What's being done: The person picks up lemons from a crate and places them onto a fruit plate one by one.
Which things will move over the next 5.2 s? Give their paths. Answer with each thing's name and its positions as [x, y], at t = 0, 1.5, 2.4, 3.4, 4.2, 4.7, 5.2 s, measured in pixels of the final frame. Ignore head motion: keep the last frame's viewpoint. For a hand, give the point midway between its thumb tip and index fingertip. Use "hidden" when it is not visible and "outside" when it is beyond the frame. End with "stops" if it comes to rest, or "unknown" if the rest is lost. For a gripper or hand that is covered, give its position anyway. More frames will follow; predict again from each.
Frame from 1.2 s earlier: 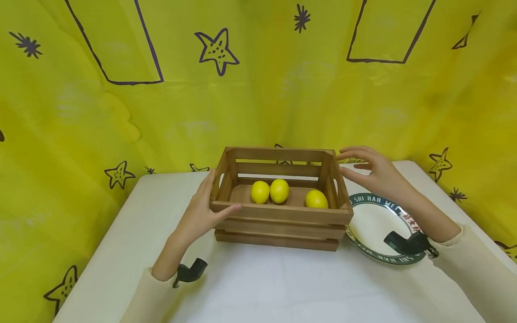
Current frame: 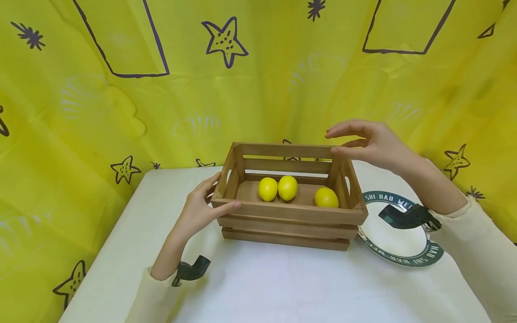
yellow lemon: [288, 188] [288, 188] [285, 187] [291, 192] [294, 190] [282, 176] [275, 162]
right hand: [334, 144] [273, 156] [283, 185] [293, 193] [293, 193] [282, 179] [274, 165]

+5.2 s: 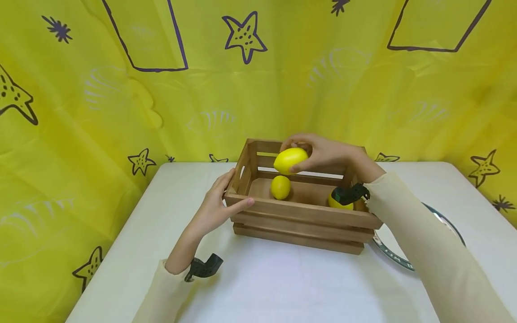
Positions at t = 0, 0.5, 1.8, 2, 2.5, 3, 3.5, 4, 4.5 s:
yellow lemon: [291, 161] [292, 158] [375, 172] [390, 178] [406, 200] [401, 211] [399, 214] [392, 209] [392, 209]
right hand: [289, 163] [291, 158] [377, 177] [395, 184] [409, 203] [403, 214] [402, 217] [405, 206] [405, 195]

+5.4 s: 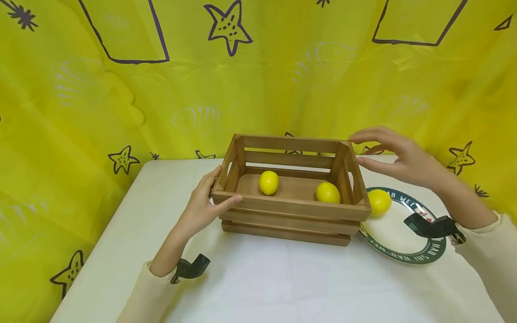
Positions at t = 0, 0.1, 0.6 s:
right hand: [361, 154] [361, 149] [352, 127]

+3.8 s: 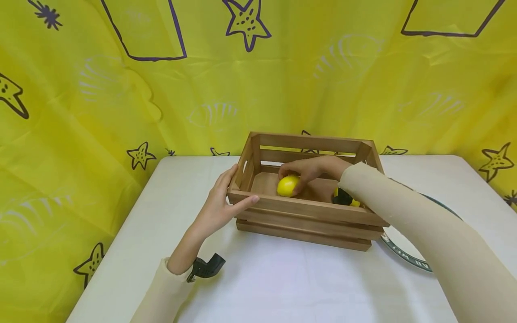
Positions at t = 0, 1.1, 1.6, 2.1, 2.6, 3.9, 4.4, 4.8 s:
yellow lemon: [288, 186] [281, 167] [271, 155] [288, 157] [353, 177] [441, 202] [436, 214] [433, 218]
right hand: [292, 189] [283, 168] [273, 156] [291, 156] [352, 178] [447, 204] [440, 214] [436, 220]

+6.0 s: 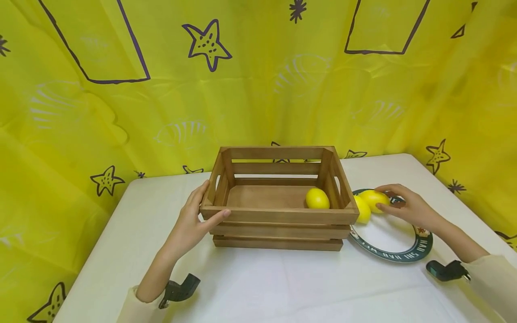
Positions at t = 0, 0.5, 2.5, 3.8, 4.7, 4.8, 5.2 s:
yellow lemon: [374, 201] [355, 206] stops
yellow lemon: [317, 199] [317, 199] [312, 199] [300, 193] [297, 179] [299, 178] [315, 167]
right hand: [382, 198] [380, 191] [312, 207] [299, 198] [296, 180] [298, 179] [317, 167]

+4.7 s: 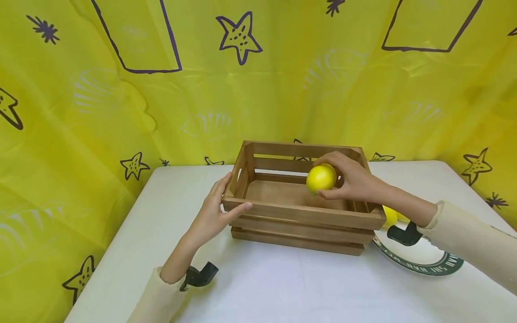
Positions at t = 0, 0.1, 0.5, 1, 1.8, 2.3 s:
yellow lemon: [322, 179] [323, 178] [342, 168] [383, 168] [401, 207] hidden
right hand: [321, 180] [323, 179] [345, 168] [389, 168] [408, 207] unknown

